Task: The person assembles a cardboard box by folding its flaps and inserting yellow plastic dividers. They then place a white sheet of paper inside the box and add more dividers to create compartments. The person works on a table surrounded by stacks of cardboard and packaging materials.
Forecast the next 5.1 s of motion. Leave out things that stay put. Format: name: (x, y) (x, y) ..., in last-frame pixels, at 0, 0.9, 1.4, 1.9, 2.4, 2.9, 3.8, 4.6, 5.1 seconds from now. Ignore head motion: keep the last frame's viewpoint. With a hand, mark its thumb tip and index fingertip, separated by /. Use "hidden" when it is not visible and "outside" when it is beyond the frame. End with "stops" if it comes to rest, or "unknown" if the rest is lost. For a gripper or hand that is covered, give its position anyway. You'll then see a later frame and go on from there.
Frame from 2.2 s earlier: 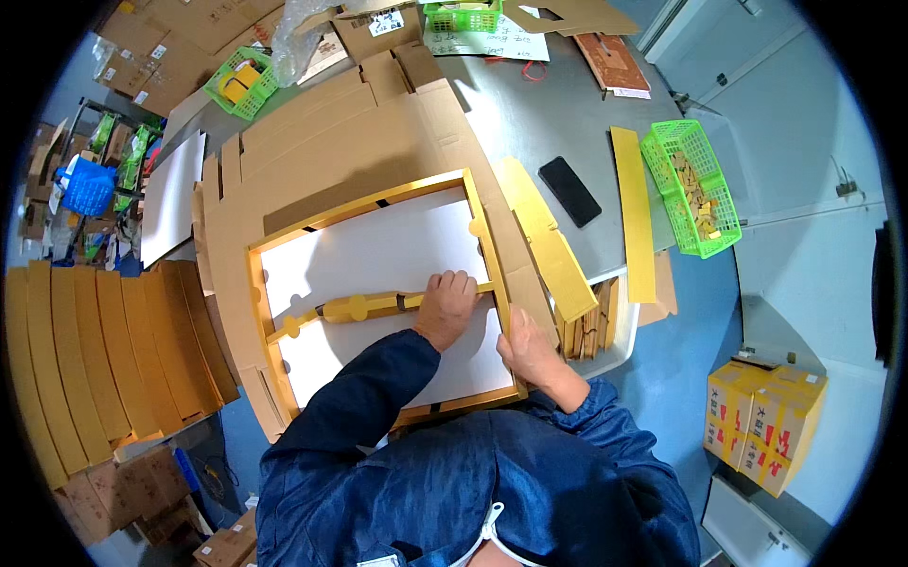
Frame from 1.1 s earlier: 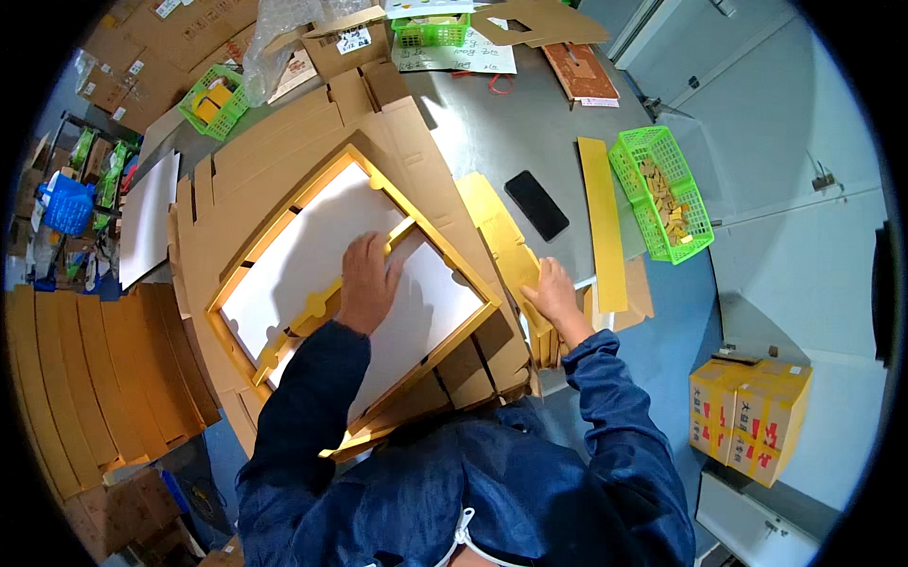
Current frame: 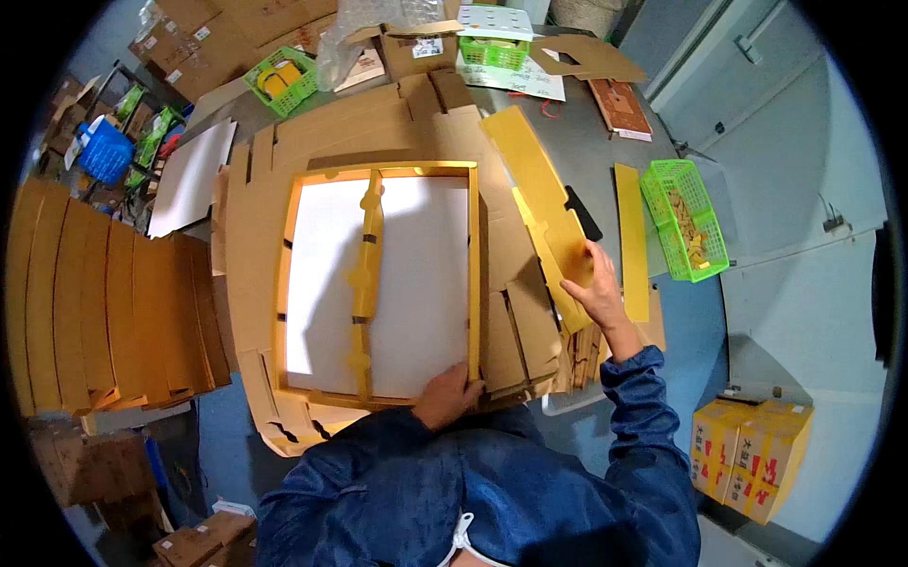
yellow cardboard box tray with white lining: (377, 281) (383, 299) (383, 299) (383, 299) (383, 299) (383, 299) (383, 300) (378, 289) (378, 289)
yellow divider with two round tabs: (539, 191) (400, 358) (380, 359) (363, 367) (419, 387) (448, 369) (389, 329) (375, 322) (379, 319)
left hand: (484, 386)/(471, 377) (412, 366)/(421, 340) (336, 337)/(345, 321) (290, 349)/(300, 329) (341, 410)/(335, 388) (393, 406)/(379, 397) (311, 361)/(297, 341) (396, 344)/(380, 344) (397, 333)/(386, 328)
right hand: (566, 282)/(589, 241) (434, 400)/(442, 363) (447, 426)/(458, 384) (467, 395)/(475, 383) (528, 383)/(524, 360) (408, 392)/(407, 382) (341, 354)/(336, 342) (398, 325)/(417, 315) (398, 319)/(412, 314)

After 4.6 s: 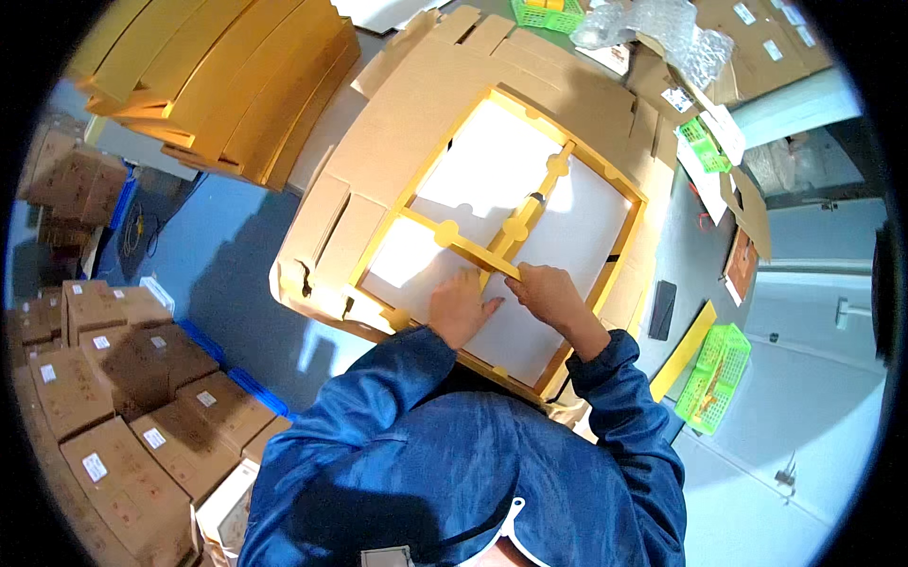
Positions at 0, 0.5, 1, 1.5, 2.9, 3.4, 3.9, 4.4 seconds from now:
yellow cardboard box tray with white lining: (504, 238) (504, 238) (504, 238) (509, 235) (510, 223) (522, 218) stops
yellow divider with two round tabs: (492, 262) (501, 264) (506, 261) (515, 263) (510, 254) stops
yellow divider with two round tabs: (644, 326) (644, 326) (644, 326) (644, 326) (634, 314) (681, 288) (578, 323) (498, 304)
left hand: (492, 294)/(475, 281) (499, 285)/(492, 272) (498, 280)/(493, 268) (560, 319)/(564, 307) (386, 271)/(391, 262) (534, 312)/(541, 290) (555, 316)/(557, 296) (500, 308)/(500, 288)
right hand: (508, 280)/(525, 284) (508, 275)/(518, 279) (508, 274)/(521, 279) (572, 343)/(586, 327) (605, 357)/(625, 347) (634, 353)/(666, 341) (537, 341)/(588, 295) (498, 345)/(513, 311)

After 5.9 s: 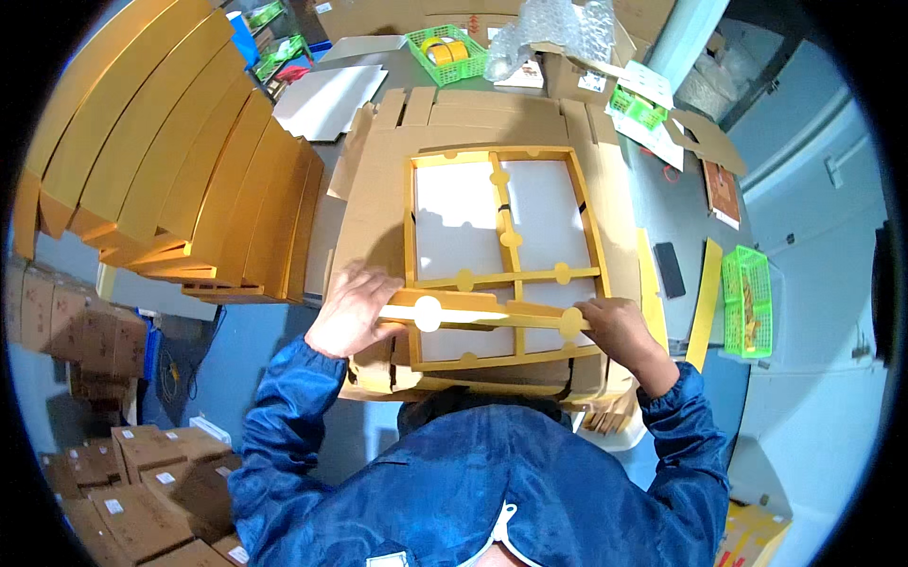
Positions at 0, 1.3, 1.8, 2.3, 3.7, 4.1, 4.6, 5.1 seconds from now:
yellow cardboard box tray with white lining: (506, 252) (505, 264) (505, 254) (505, 254) (498, 259) (498, 258) (525, 244) (517, 255)
yellow divider with two round tabs: (497, 315) (499, 203) (500, 201) (510, 217) (505, 216) (500, 221) (518, 206) (518, 206)
left hand: (402, 324)/(399, 285) (414, 257)/(401, 247) (484, 215)/(489, 192) (491, 227)/(494, 223) (580, 239)/(574, 228) (559, 237)/(559, 234) (497, 234)/(483, 205) (432, 320)/(420, 312)
right hand: (586, 325)/(582, 311) (440, 227)/(446, 220) (519, 219)/(519, 195) (523, 230)/(532, 224) (587, 277)/(598, 261) (581, 272)/(588, 266) (597, 241)/(603, 217) (533, 304)/(534, 268)

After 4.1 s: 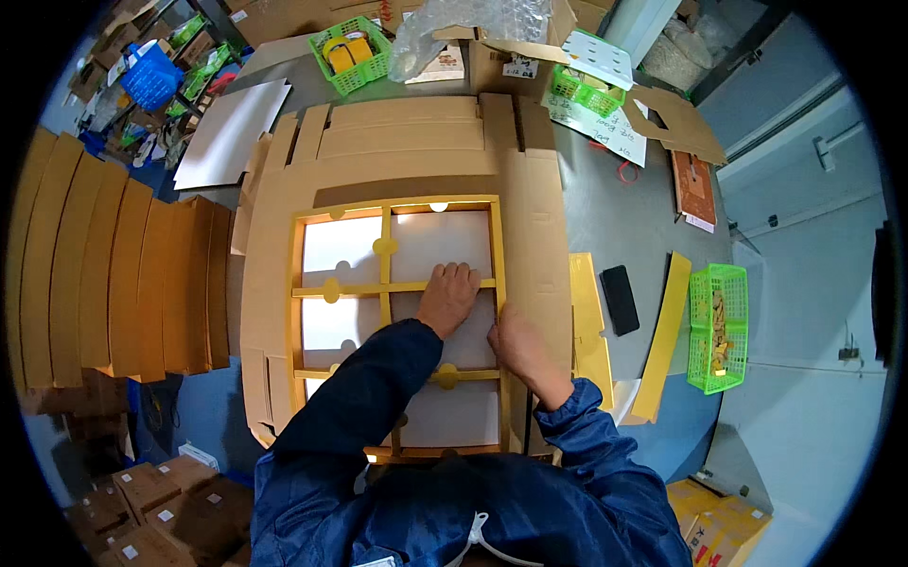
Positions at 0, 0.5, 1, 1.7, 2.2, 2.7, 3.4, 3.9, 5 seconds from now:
yellow cardboard box tray with white lining: (393, 326) (413, 321) (419, 317) (427, 303) (434, 296) (435, 289) (438, 282) (441, 276) (399, 153)
yellow divider with two round tabs: (387, 288) (393, 283) (393, 283) (393, 283) (393, 283) (393, 283) (413, 262) stops
left hand: (469, 288)/(469, 284) (385, 304)/(363, 275) (337, 390)/(329, 377) (336, 364)/(333, 357) (334, 358)/(330, 346) (336, 356)/(328, 344) (337, 357)/(333, 349) (340, 355)/(334, 347) (263, 431)/(233, 368)
right hand: (498, 325)/(508, 316) (509, 300)/(517, 268) (434, 377)/(433, 337) (430, 387)/(434, 357) (411, 340)/(441, 312) (427, 342)/(442, 299) (437, 263)/(431, 249) (445, 312)/(453, 275) (582, 379)/(575, 343)

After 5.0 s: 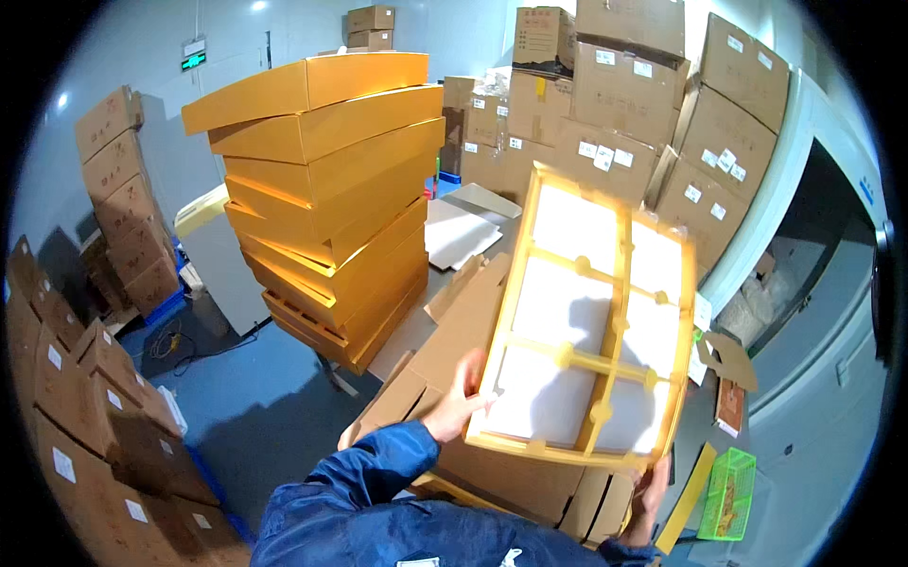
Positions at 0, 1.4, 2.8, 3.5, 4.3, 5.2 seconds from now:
yellow cardboard box tray with white lining: (596, 319) (340, 66) (340, 66) (340, 66) (340, 66) hidden
flat brown die-cut cardboard sheet: (461, 361) (461, 361) (529, 396) (527, 407) (537, 406) (556, 395)
left hand: (497, 396)/(484, 354) (194, 118)/(175, 131) (402, 366)/(398, 350) (415, 380)/(396, 357) (423, 367)/(414, 334) (630, 448)/(630, 441)
right hand: (662, 463)/(659, 448) (384, 12)/outside (638, 455)/(653, 458) (634, 450)/(642, 450) (645, 443)/(643, 444) (634, 450)/(630, 453)

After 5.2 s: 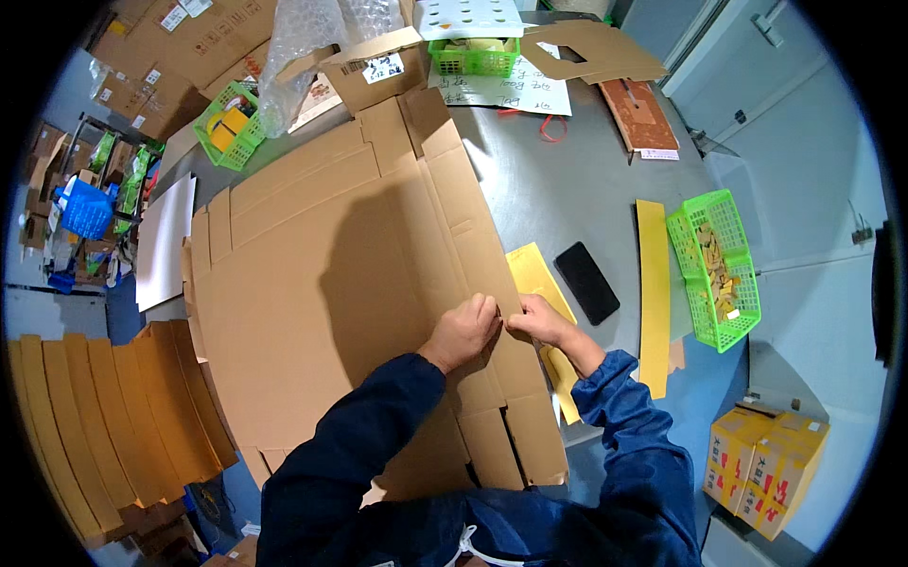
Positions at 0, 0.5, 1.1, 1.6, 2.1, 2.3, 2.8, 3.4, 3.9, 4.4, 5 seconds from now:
flat brown die-cut cardboard sheet: (355, 319) (346, 303) (339, 304) (333, 312) (327, 315) (327, 315) (334, 309) (319, 309) (304, 312) (308, 317) (293, 343)
small yellow-brown cardboard scraps: (499, 318) (459, 267) (446, 224) (413, 201) (344, 259) (336, 261) (332, 256) (332, 255) (309, 250) (301, 240) (304, 228)
left hand: (498, 321)/(490, 312) (455, 263)/(454, 254) (454, 224)/(446, 210) (415, 203)/(417, 206) (341, 261)/(347, 270) (335, 262)/(345, 270) (330, 257)/(340, 265) (330, 255)/(341, 261) (310, 252)/(318, 251) (291, 238)/(298, 232) (296, 229)/(302, 222)
right hand: (507, 320)/(505, 321) (476, 226)/(469, 210) (465, 224)/(454, 211) (472, 214)/(465, 210) (499, 196)/(507, 186) (377, 147)/(370, 138) (328, 134)/(324, 130) (292, 136)/(299, 129) (284, 193)/(282, 186) (306, 217)/(290, 219) (270, 169)/(244, 161)

